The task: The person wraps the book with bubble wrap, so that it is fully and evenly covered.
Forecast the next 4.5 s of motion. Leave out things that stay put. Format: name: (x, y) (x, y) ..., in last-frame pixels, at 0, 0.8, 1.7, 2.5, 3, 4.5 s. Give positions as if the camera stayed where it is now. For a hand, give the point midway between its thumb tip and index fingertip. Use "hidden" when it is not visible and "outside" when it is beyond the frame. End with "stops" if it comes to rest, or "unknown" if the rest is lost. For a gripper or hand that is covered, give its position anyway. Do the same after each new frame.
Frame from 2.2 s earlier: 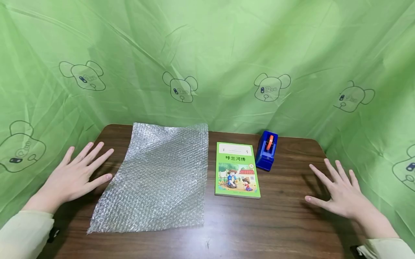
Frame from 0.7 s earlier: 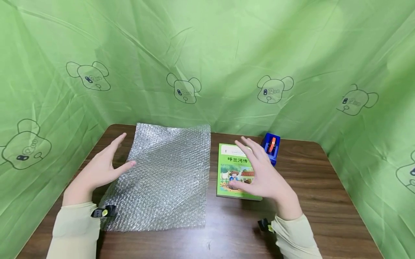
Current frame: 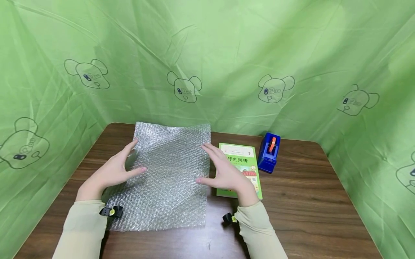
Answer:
left hand: (138, 154) (144, 166) (146, 174) (146, 174) (146, 176) (149, 175)
right hand: (197, 163) (189, 178) (189, 183) (191, 185) (192, 186) (189, 183)

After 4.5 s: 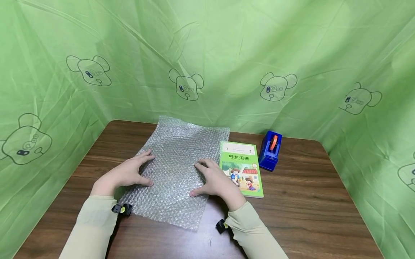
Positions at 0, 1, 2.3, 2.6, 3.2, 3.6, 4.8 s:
right hand: (191, 179) (191, 180) (193, 181) (193, 181) (195, 182) (203, 175) (255, 171)

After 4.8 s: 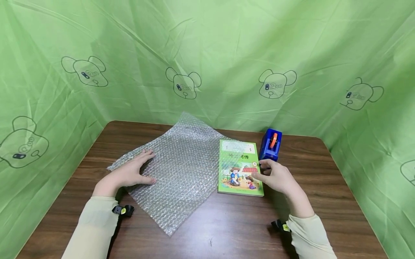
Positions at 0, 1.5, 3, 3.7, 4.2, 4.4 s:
right hand: (255, 169) (249, 173) (249, 173) (253, 162) (254, 161) (257, 159)

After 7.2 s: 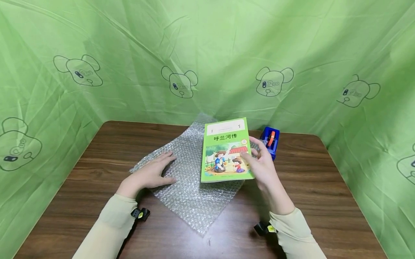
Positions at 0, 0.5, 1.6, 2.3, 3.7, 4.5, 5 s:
green illustrated book: (227, 150) (212, 151) (202, 164) stops
right hand: (244, 146) (229, 147) (218, 161) (219, 164) (221, 163) (221, 162) (220, 166)

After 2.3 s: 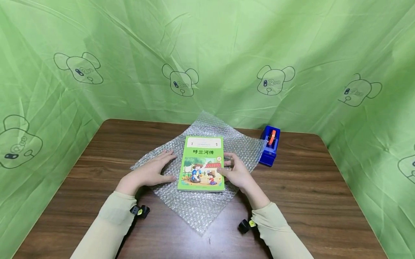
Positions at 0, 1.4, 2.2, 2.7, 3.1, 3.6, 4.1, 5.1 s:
right hand: (220, 162) (222, 162) (222, 161) (221, 165) (217, 170) stops

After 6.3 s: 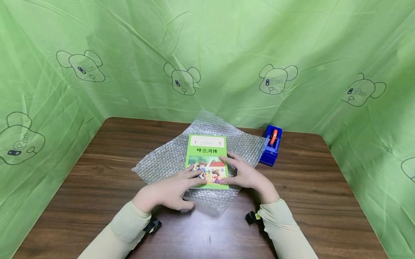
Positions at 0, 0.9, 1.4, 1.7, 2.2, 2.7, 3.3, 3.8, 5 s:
left hand: (199, 195) (198, 175) (199, 170) (201, 175) (202, 178) (200, 178) (200, 178) (198, 178) (189, 129)

